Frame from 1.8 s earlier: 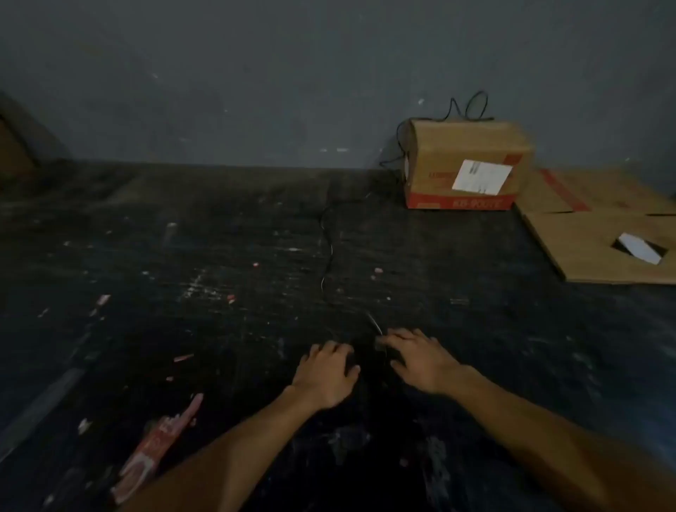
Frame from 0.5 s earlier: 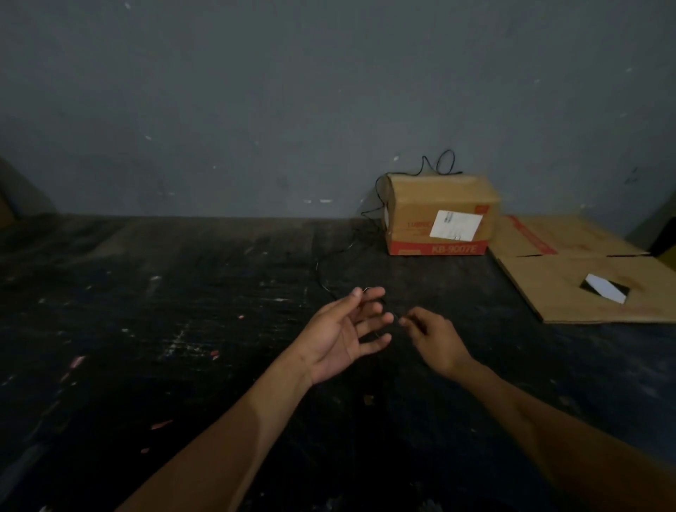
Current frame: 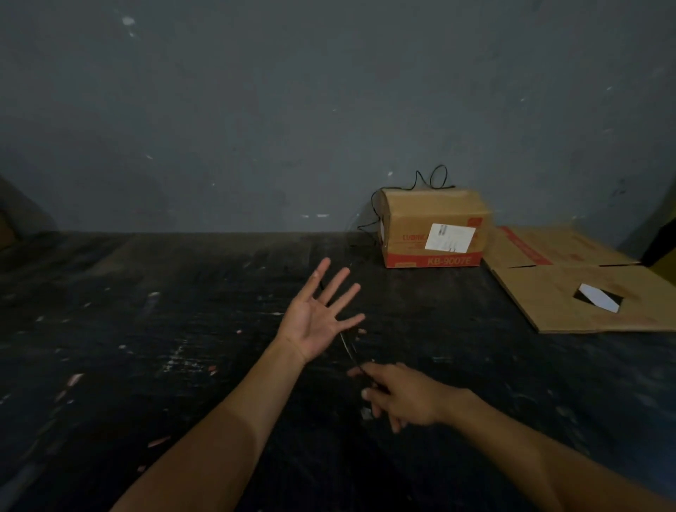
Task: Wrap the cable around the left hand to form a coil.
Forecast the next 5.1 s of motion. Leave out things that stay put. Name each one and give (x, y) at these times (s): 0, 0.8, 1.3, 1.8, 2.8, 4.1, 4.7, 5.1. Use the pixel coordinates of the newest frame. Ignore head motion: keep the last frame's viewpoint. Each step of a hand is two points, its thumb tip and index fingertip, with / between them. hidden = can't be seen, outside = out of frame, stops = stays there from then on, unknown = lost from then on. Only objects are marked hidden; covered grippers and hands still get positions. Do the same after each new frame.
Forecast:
black cable: (338, 322) (376, 330) (375, 336) (360, 299) (374, 339) (348, 317) (373, 332) (370, 303)
left hand: (325, 272)/(335, 258) (380, 322)/(404, 317) (385, 311)/(412, 305) (352, 250)/(381, 238) (385, 324)/(407, 317) (348, 282)/(374, 279) (386, 314)/(411, 304) (377, 277)/(409, 266)
right hand: (362, 388)/(347, 374) (387, 287)/(388, 282) (420, 297)/(414, 301) (364, 378)/(358, 387) (406, 271)/(404, 273) (368, 337)/(364, 337) (411, 264)/(408, 265) (392, 323)/(379, 337)

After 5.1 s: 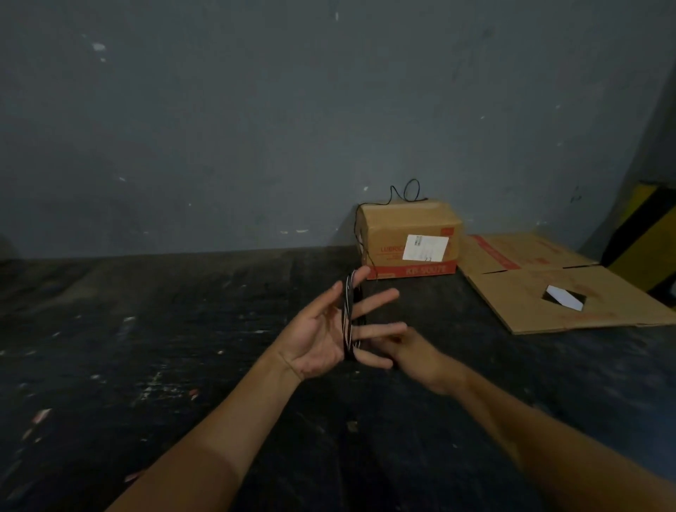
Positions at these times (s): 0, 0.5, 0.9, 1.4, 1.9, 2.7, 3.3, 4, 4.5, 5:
black cable: (350, 315) (329, 303) (329, 326) (351, 343) (350, 319) (323, 283) (338, 323) (352, 321) (320, 279) (315, 276)
left hand: (353, 288)/(383, 276) (327, 271)/(343, 257) (335, 297)/(350, 287) (359, 319)/(382, 310) (357, 294)/(384, 283) (314, 254)/(328, 238) (342, 298)/(359, 297) (358, 296)/(388, 282) (316, 250)/(336, 232) (310, 247)/(327, 231)
right hand: (371, 333)/(360, 347) (332, 379)/(327, 394) (348, 341)/(345, 350) (370, 281)/(369, 282) (370, 336)/(356, 351) (337, 359)/(332, 360) (351, 307)/(352, 295) (380, 298)/(370, 298) (321, 393)/(314, 388) (322, 381)/(318, 381)

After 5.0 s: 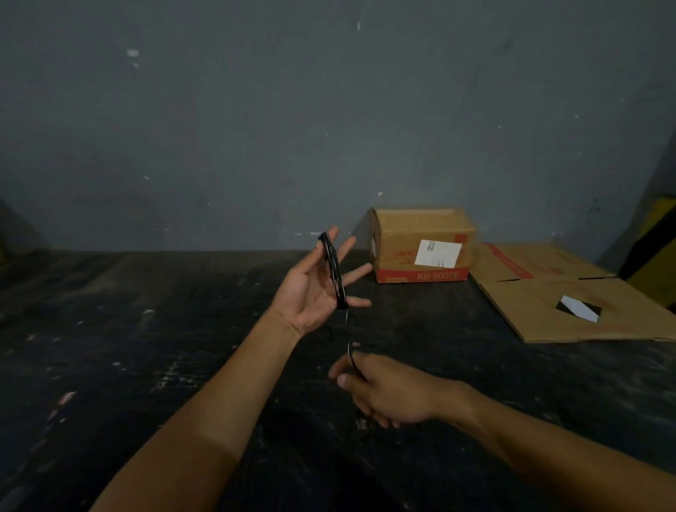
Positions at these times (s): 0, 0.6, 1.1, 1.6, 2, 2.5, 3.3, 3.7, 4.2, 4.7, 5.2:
black cable: (334, 272) (369, 330) (380, 309) (361, 294) (351, 299) (353, 334) (360, 288) (342, 277) (337, 306) (360, 326) (350, 296)
left hand: (330, 244)/(346, 230) (377, 303)/(397, 295) (389, 283)/(420, 271) (363, 265)/(385, 252) (350, 272)/(368, 260) (358, 311)/(375, 302) (363, 260)/(392, 247) (341, 248)/(362, 236) (341, 280)/(359, 271) (368, 302)/(390, 296) (357, 271)/(391, 259)
right hand: (338, 373)/(333, 372) (383, 271)/(388, 269) (411, 283)/(398, 287) (342, 388)/(336, 402) (350, 361)/(369, 370) (382, 260)/(382, 267) (358, 333)/(348, 347) (334, 350)/(328, 374) (359, 301)/(365, 318) (377, 262)/(384, 262) (373, 320)/(362, 316)

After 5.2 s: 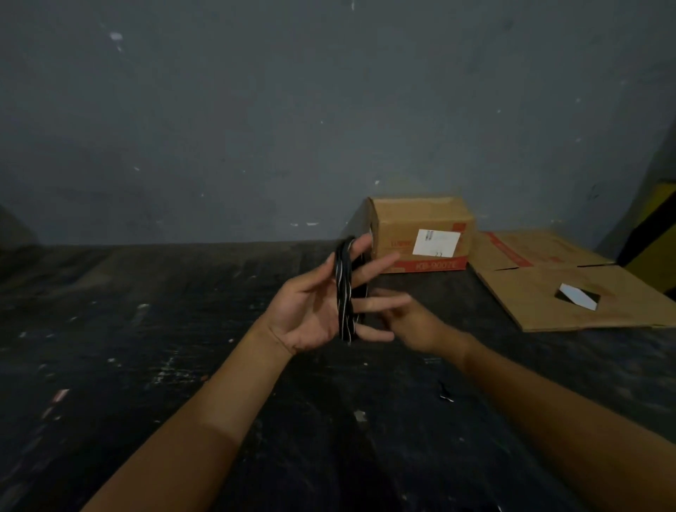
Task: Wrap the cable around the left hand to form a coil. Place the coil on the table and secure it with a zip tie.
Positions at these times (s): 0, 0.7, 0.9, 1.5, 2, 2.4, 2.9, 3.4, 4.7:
black cable: (346, 290) (330, 254) (320, 275) (345, 327) (361, 294) (353, 289) (365, 303) (377, 327) (405, 471)
small black cable tie: hidden hidden hidden hidden hidden hidden hidden outside (479, 507)
left hand: (353, 265)/(388, 251) (326, 225)/(350, 213) (316, 248)/(336, 237) (353, 304)/(372, 301) (353, 275)/(362, 280) (324, 264)/(321, 278) (325, 272)/(349, 299) (348, 299)/(352, 306) (395, 434)/(393, 441)
right hand: (371, 313)/(359, 309) (337, 356)/(331, 370) (333, 351)/(333, 366) (378, 269)/(372, 271) (381, 264)/(370, 257) (375, 269)/(363, 254) (384, 287)/(372, 265) (383, 301)/(380, 296) outside/(476, 502)

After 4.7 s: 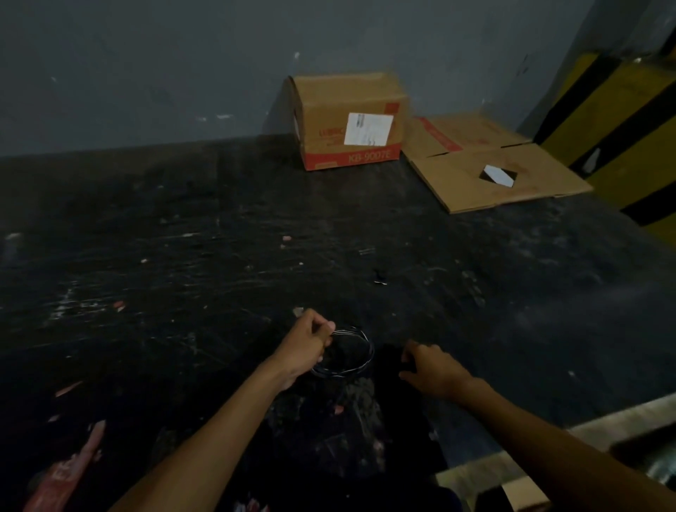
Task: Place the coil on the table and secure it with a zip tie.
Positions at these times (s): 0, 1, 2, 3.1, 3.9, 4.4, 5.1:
black cable: (342, 350) (323, 289) (326, 292) (313, 268) (325, 275) (326, 277) (325, 283)
small black cable tie: (407, 364) (318, 271) (315, 272) (313, 271) (317, 269) (314, 269) (320, 271)
left hand: (331, 321)/(330, 328) (306, 259)/(310, 277) (310, 258)/(313, 276) (282, 239)/(287, 252) (306, 259)/(306, 268) (310, 261)/(308, 274) (317, 269)/(319, 276)
right hand: (399, 375)/(405, 361) (325, 283)/(321, 271) (326, 278)/(322, 271) (322, 281)/(321, 275) (325, 282)/(316, 274) (323, 283)/(316, 275) (328, 286)/(325, 274)

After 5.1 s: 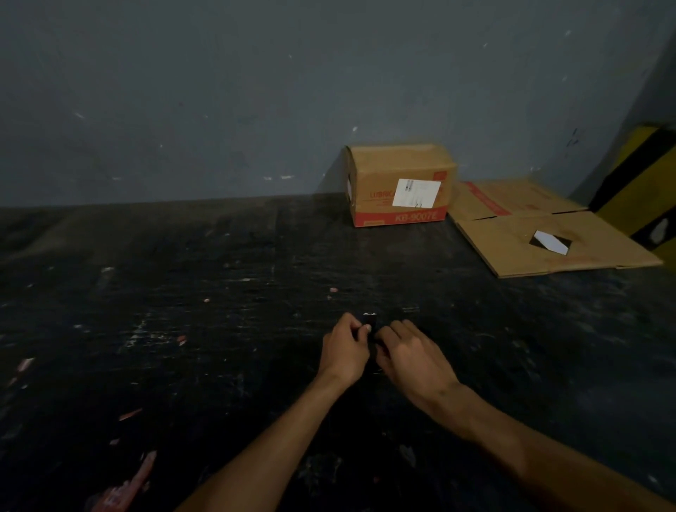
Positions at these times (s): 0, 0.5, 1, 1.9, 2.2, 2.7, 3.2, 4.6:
black cable: (372, 340) (377, 358) (374, 321) (352, 336) (352, 339) (348, 336) (341, 334) (338, 313)
small black cable tie: (373, 330) (379, 337) (401, 315) (347, 356) (347, 360) (345, 357) hidden hidden
small black cable tie: hidden hidden hidden (419, 338) (413, 363) (417, 367) (387, 336) (353, 292)
left hand: (364, 325)/(366, 332) (371, 331)/(374, 346) (366, 326)/(363, 317) (341, 319)/(340, 313) (343, 322)/(341, 317) (343, 324)/(338, 314) (339, 324)/(340, 311) (334, 285)/(342, 298)
right hand: (376, 344)/(372, 331) (381, 340)/(387, 333) (403, 314)/(403, 312) (418, 366)/(418, 345) (410, 368)/(413, 351) (415, 369)/(413, 359) (394, 338)/(393, 334) (360, 288)/(365, 299)

